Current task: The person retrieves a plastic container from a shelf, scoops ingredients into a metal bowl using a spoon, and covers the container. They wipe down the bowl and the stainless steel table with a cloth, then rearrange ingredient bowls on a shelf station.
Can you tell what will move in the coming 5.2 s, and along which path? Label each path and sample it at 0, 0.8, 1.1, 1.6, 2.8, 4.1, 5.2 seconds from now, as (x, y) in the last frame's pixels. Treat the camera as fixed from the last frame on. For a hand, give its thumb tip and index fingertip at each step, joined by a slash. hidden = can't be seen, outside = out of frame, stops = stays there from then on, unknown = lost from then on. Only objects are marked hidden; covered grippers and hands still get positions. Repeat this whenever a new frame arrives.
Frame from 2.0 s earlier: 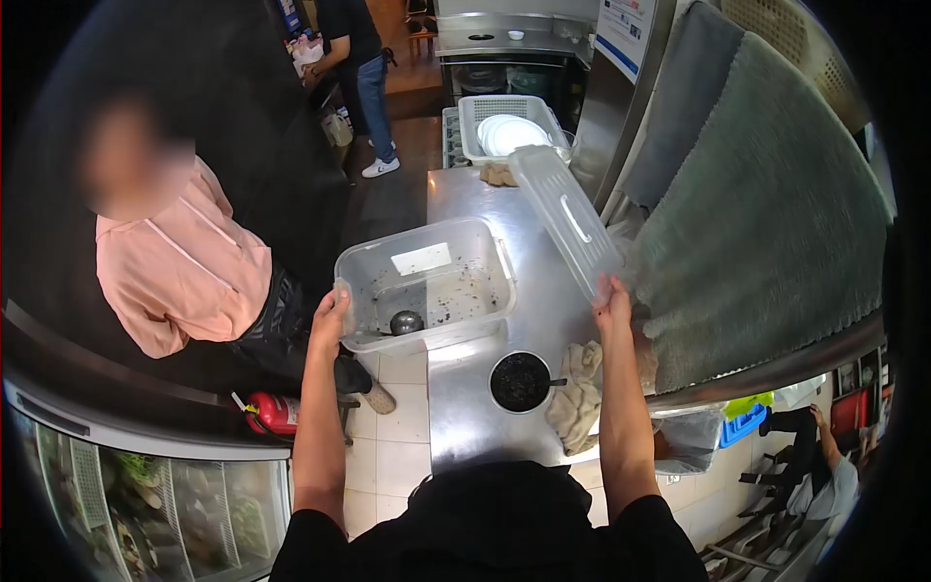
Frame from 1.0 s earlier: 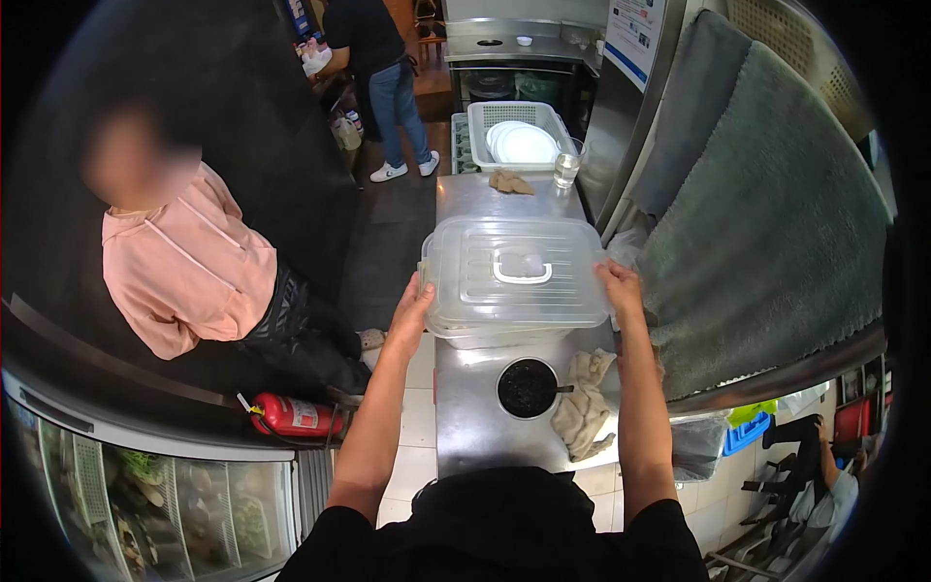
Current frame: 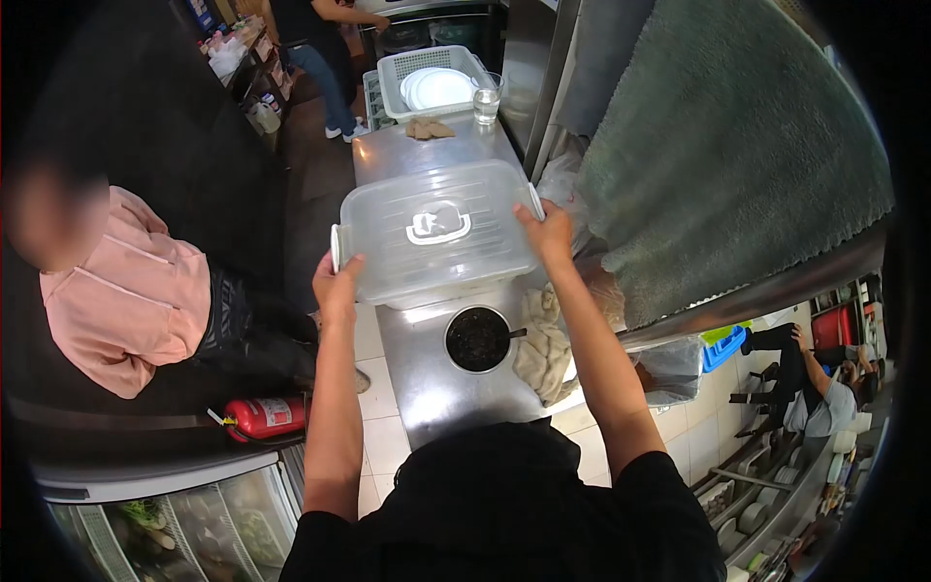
metal bowl of black ingredients: (477, 339) (477, 339) (476, 339) (472, 341) (473, 342) (465, 348) (368, 444)
beige wiping cloth: (543, 346) (543, 346) (543, 346) (543, 346) (543, 346) (543, 346) (437, 334)
metal spoon: (514, 335) (510, 336) (485, 342) (483, 338) (475, 340) (482, 357) (384, 458)
left hand: (362, 254)/(343, 240) (416, 337)/(410, 333) (457, 349)/(444, 341) (450, 351)/(438, 341) (450, 355)/(437, 343) (441, 361)/(429, 347) (359, 468)/(345, 461)
right hand: (515, 206)/(532, 203) (526, 315)/(529, 309) (494, 339)/(492, 332) (493, 337)/(489, 333) (497, 349)/(485, 343) (495, 353)/(487, 350) (428, 356)/(425, 326)

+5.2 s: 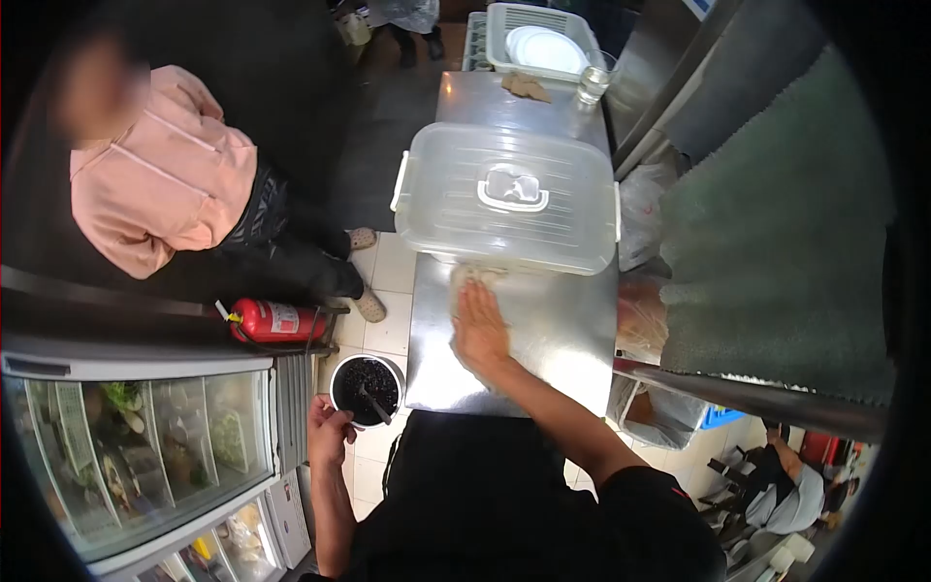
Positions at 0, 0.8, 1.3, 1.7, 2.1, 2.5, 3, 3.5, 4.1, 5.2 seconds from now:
metal bowl of black ingredients: (367, 390) (396, 443) (510, 501) (687, 499) (707, 474) (534, 536) (495, 539) (574, 513) (553, 509) (613, 510)
beige wiping cloth: (474, 303) (574, 396) (563, 363) (563, 363) (563, 363) (563, 363) (588, 464) (726, 318) (734, 354) (736, 383)
metal spoon: (377, 406) (408, 451) (502, 502) (670, 495) (694, 476) (541, 530) (504, 534) (572, 513) (555, 507) (604, 508)
left hand: (350, 411)/(337, 400) (375, 456)/(366, 446) (480, 500)/(473, 490) (660, 502)/(660, 491) (674, 487)/(674, 478) (520, 548)/(508, 548) (481, 549)/(467, 547) (544, 523)/(535, 518) (526, 520)/(515, 514) (581, 517)/(575, 510)
right hand: (456, 319)/(464, 287) (574, 417)/(569, 395) (582, 450)/(604, 426) (615, 475)/(622, 459) (664, 459)/(667, 442) (571, 428)/(575, 396) (607, 471)/(601, 461) (706, 362)/(732, 324) (716, 371)/(744, 344) (769, 391)/(765, 380)

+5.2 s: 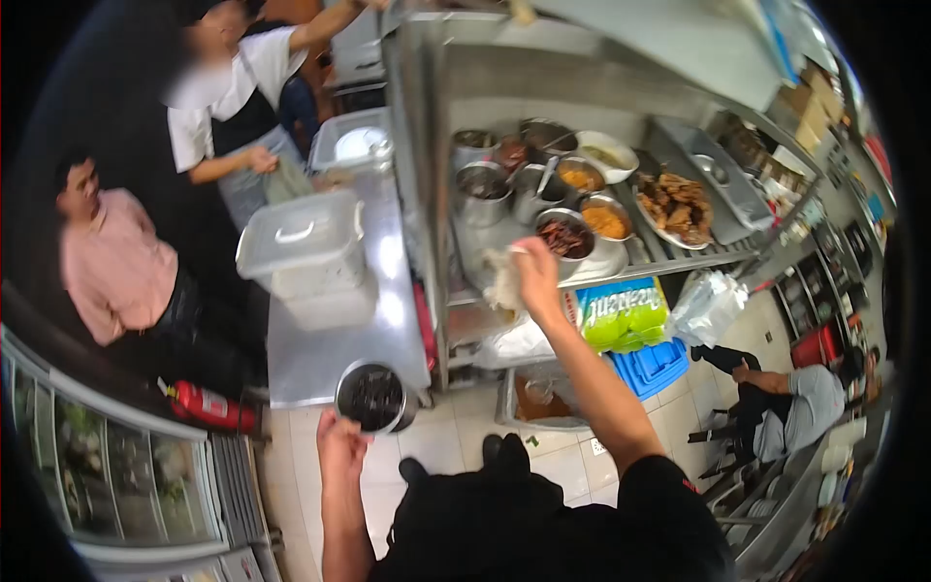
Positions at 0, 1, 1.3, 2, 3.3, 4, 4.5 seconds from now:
metal bowl of black ingredients: (374, 399) (424, 349) (519, 254) (510, 247) stops
metal bowl of dark brown ingredients: (483, 191) (483, 191) (483, 191) (483, 191) (498, 137) (325, 366) (290, 358)
beige wiping cloth: (503, 281) (495, 401) (533, 402) (562, 410) (555, 421) (448, 379) (351, 339)
metal spoon: (384, 413) (440, 375) (535, 273) (524, 236) (524, 236) (524, 236) hidden
metal spoon: hidden hidden hidden hidden hidden (358, 354) (311, 337)
left hand: (356, 418)/(347, 410) (406, 370)/(391, 361) (498, 275)/(484, 272) (462, 215)/(449, 222) (483, 152)/(472, 155) (312, 383)/(305, 387) (293, 376)/(286, 381)
right hand: (513, 255)/(508, 252) (481, 387)/(473, 387) (519, 388)/(523, 388) (552, 389)/(556, 398) (534, 417)/(537, 415) (404, 375)/(413, 374) (336, 354)/(341, 318)

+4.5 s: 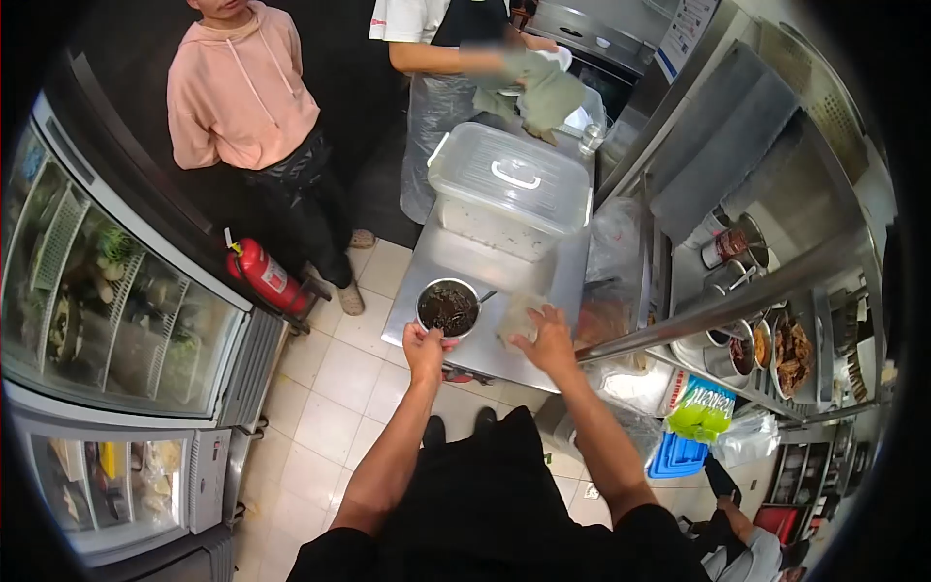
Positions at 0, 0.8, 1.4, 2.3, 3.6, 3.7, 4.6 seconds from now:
metal bowl of dark brown ingredients: (448, 308) (463, 312) (465, 310) (467, 309) (474, 312) stops
left hand: (439, 327)/(428, 329) (463, 275)/(458, 277) (452, 273)/(449, 277) (448, 284)/(448, 285) (456, 286)/(456, 287) stops
right hand: (510, 335)/(533, 300) (492, 315)/(483, 300) (495, 325)/(481, 306) (500, 344)/(491, 317) (501, 320)/(489, 301) (500, 322)/(488, 303) (501, 331)/(497, 310)

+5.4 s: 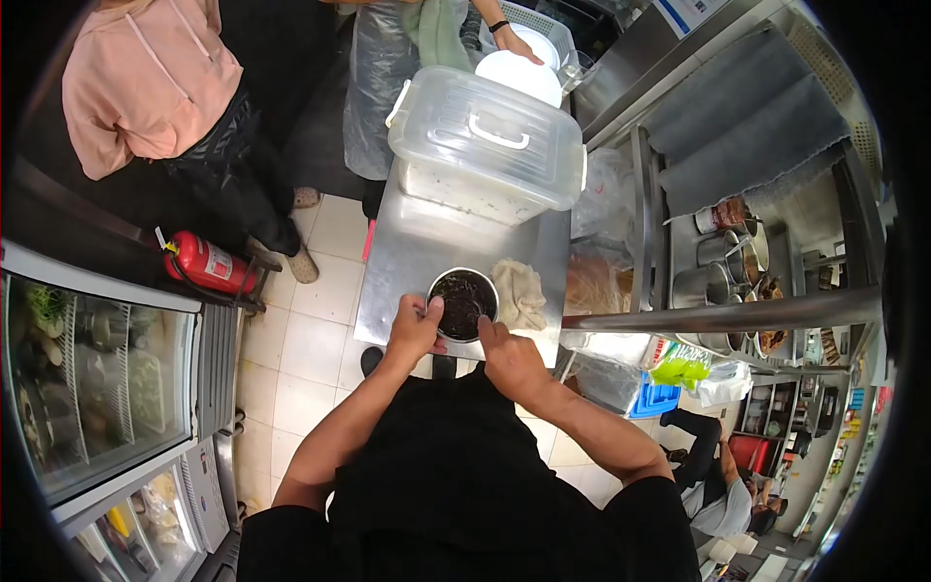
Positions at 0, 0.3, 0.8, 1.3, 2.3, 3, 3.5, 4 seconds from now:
metal bowl of dark brown ingredients: (463, 304) (464, 304) (466, 305) (467, 303) (447, 298) (451, 291) (446, 286) (438, 287)
metal spoon: (479, 313) (485, 308) (482, 320) (473, 310) hidden (484, 299) (471, 281) (438, 266)
left hand: (436, 293)/(426, 301) (438, 282)/(428, 287) (439, 290)/(431, 290) (439, 294)/(434, 288) (420, 280)/(419, 264) (420, 276)/(417, 272) (420, 264)/(420, 258) (431, 252)/(430, 248)
right hand: (497, 341)/(489, 312) (495, 336)/(488, 309) (492, 342)/(489, 321) (481, 328)/(478, 322) (521, 254)/(521, 252) (473, 291)/(485, 278) (463, 282)/(468, 264) (451, 263)/(446, 240)

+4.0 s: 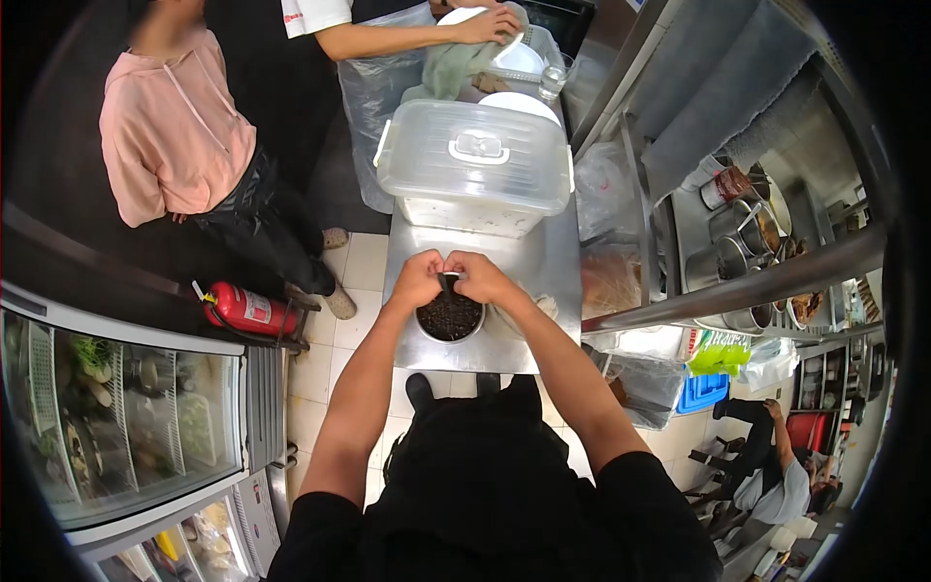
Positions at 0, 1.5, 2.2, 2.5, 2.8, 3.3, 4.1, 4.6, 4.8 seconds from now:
metal bowl of dark brown ingredients: (449, 307) (388, 281) (465, 300) (447, 281) (509, 246) (645, 214) (388, 290) (418, 270) (425, 274)
beige wiping cloth: (532, 311) (527, 352) (550, 295) (497, 334) (577, 311) (592, 349) hidden hidden hidden
metal spoon: (447, 287) (347, 287) (437, 295) (421, 285) (471, 234) (620, 191) (361, 285) (391, 258) (400, 261)
left hand: (438, 275)/(436, 271) (364, 305)/(351, 266) (442, 311)/(437, 273) (428, 300)/(416, 270) (487, 260)/(477, 211) (625, 221)/(617, 172) (359, 299)/(367, 258) (386, 276)/(402, 234) (395, 278)/(413, 238)
right hand: (459, 282)/(451, 262) (530, 384)/(535, 353) (540, 301)/(544, 270) (490, 349)/(496, 324) (536, 338)/(553, 313) (583, 348)/(589, 327) (685, 199)/(686, 203) (696, 199)/(696, 202) (694, 196)/(696, 200)

